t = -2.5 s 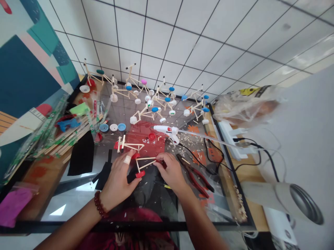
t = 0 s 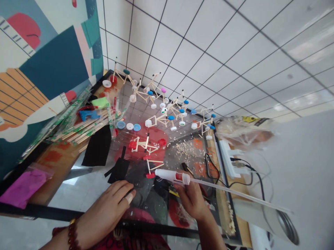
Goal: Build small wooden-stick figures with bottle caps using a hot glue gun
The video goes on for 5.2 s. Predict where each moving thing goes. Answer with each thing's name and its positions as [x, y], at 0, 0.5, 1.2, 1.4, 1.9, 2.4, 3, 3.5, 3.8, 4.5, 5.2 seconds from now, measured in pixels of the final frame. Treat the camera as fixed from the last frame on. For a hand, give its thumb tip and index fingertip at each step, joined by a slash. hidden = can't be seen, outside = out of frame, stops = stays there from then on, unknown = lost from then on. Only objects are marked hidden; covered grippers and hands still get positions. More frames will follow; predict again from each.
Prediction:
white hot glue gun: [175, 177] [176, 177] [174, 170] [171, 169] [171, 169] [178, 176] [174, 175] [178, 176] [192, 169] [181, 136] [181, 136]
left hand: [125, 200]/[137, 194] [125, 199]/[137, 194] [125, 200]/[136, 194] [126, 200]/[136, 195] [126, 201]/[136, 195] [125, 201]/[136, 196] [124, 201]/[135, 195] [128, 205]/[135, 196] [120, 203]/[130, 195] [122, 205]/[129, 193] outside
right hand: [178, 185]/[176, 173] [178, 185]/[176, 175] [175, 176]/[172, 170] [173, 175]/[171, 169] [173, 175]/[171, 169] [180, 183]/[177, 177] [177, 183]/[175, 176] [180, 183]/[178, 178] [188, 176]/[186, 170] [179, 139]/[178, 136] [152, 244]/[142, 217]

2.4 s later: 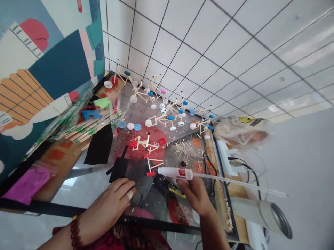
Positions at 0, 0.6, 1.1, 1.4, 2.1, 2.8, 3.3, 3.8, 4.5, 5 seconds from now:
white hot glue gun: [177, 174] [174, 173] [178, 174] [192, 167] [181, 135] stops
left hand: [126, 197]/[137, 192] [126, 198]/[136, 192] [129, 201]/[136, 193] [122, 199]/[132, 191] [124, 201]/[130, 190] outside [115, 170]/[119, 162] [103, 174]/[111, 163] [122, 182]/[129, 177] [91, 159]/[92, 152]
right hand: [179, 180]/[176, 174] [177, 180]/[175, 174] [180, 180]/[177, 175] [187, 174]/[185, 168] [179, 138]/[178, 135] [153, 237]/[143, 211] [176, 213]/[174, 215] [167, 211]/[161, 205] [161, 217]/[154, 209] [187, 207]/[182, 201]

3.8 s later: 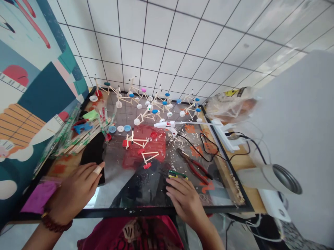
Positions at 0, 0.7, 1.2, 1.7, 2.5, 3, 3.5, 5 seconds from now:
pair of wooden chopsticks: hidden hidden hidden hidden [71, 143] [101, 151] [133, 160] hidden
clear and green chopstick wrapper: hidden hidden hidden hidden [71, 143] [99, 153] [130, 164] hidden
left hand: [101, 175]/[107, 165] [118, 178]/[124, 172] [86, 164]/[87, 158] [78, 145]/[78, 141] [61, 152]/[58, 152] unknown
right hand: [167, 196]/[160, 192] [162, 202]/[155, 197] [186, 189]/[181, 184] [183, 190]/[177, 187] [181, 191]/[175, 188] [182, 193]/[175, 191] [134, 202]/[133, 173] [139, 238]/[135, 203]

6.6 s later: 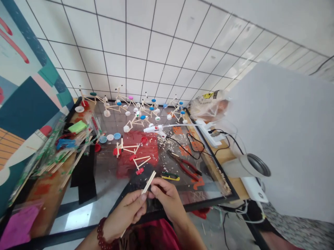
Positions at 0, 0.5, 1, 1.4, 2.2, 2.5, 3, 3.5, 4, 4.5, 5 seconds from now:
pair of wooden chopsticks: [139, 203] [142, 209] [142, 215] [143, 214] [152, 210] [124, 212] [104, 232] [93, 231] [109, 222] [116, 229] [124, 237]
red bottle cap: [144, 140] [144, 140] [144, 140] [144, 140] [144, 140] [144, 140] [148, 141] [101, 161] [108, 160] stops
large black sheet: [83, 169] [83, 169] [69, 160] [59, 172] [68, 168] stops
left hand: [147, 192]/[152, 200] [125, 191]/[132, 184] [80, 169]/[80, 159] [93, 156]/[98, 143] [163, 218]/[165, 195] [139, 206]/[148, 205] [120, 226]/[125, 239] [111, 219]/[125, 221] [123, 208]/[132, 191] unknown
right hand: [151, 185]/[147, 184] [154, 189]/[153, 196] [152, 194]/[153, 202] [152, 192]/[153, 200] [161, 203]/[159, 209] [153, 153]/[149, 151] [148, 144]/[147, 146] [107, 173]/[104, 168] [135, 197]/[128, 190] [137, 201]/[130, 202] [140, 199]/[135, 203]

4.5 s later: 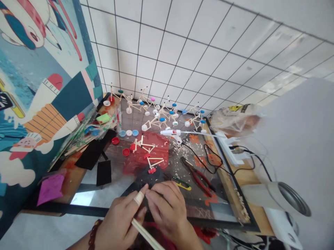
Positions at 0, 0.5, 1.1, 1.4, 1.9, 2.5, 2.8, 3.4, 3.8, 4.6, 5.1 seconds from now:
pair of wooden chopsticks: [131, 213] [143, 220] [142, 220] [142, 218] [129, 198] [117, 192] [125, 190] [125, 200] [147, 184] [139, 185] [139, 185]
yellow and green utility knife: [182, 184] [182, 184] [182, 184] [182, 184] [182, 184] [180, 182] [198, 182] stops
right hand: [152, 196]/[145, 195] [155, 195]/[151, 197] [158, 195]/[154, 197] [158, 194]/[153, 199] [175, 194]/[171, 200] [180, 188]/[177, 184] [167, 195]/[165, 188] [141, 215]/[145, 228] [159, 205]/[160, 215] [158, 167]/[156, 154] [155, 167]/[153, 159]

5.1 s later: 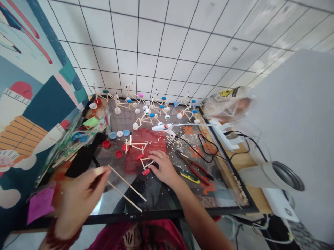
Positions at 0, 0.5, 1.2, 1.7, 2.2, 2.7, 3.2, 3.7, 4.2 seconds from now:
triangular stick frame with two red wheels: [147, 163] [147, 163] [149, 162] [151, 163] [152, 167] [151, 167] [150, 165] [150, 164] [150, 173]
left hand: [108, 176]/[108, 170] [68, 165]/[67, 162] [130, 168]/[134, 165] [142, 172]/[138, 153] [151, 182]/[146, 155] [149, 177]/[147, 154] [146, 175]/[143, 153] [143, 172]/[140, 153] [139, 178]/[141, 179]
right hand: [149, 165]/[147, 158] [151, 165]/[148, 156] [153, 164]/[151, 159] [159, 164]/[151, 159] [158, 167]/[152, 161] [159, 165]/[155, 167] [164, 161]/[156, 161] [167, 158]/[159, 154] [162, 158]/[161, 158]

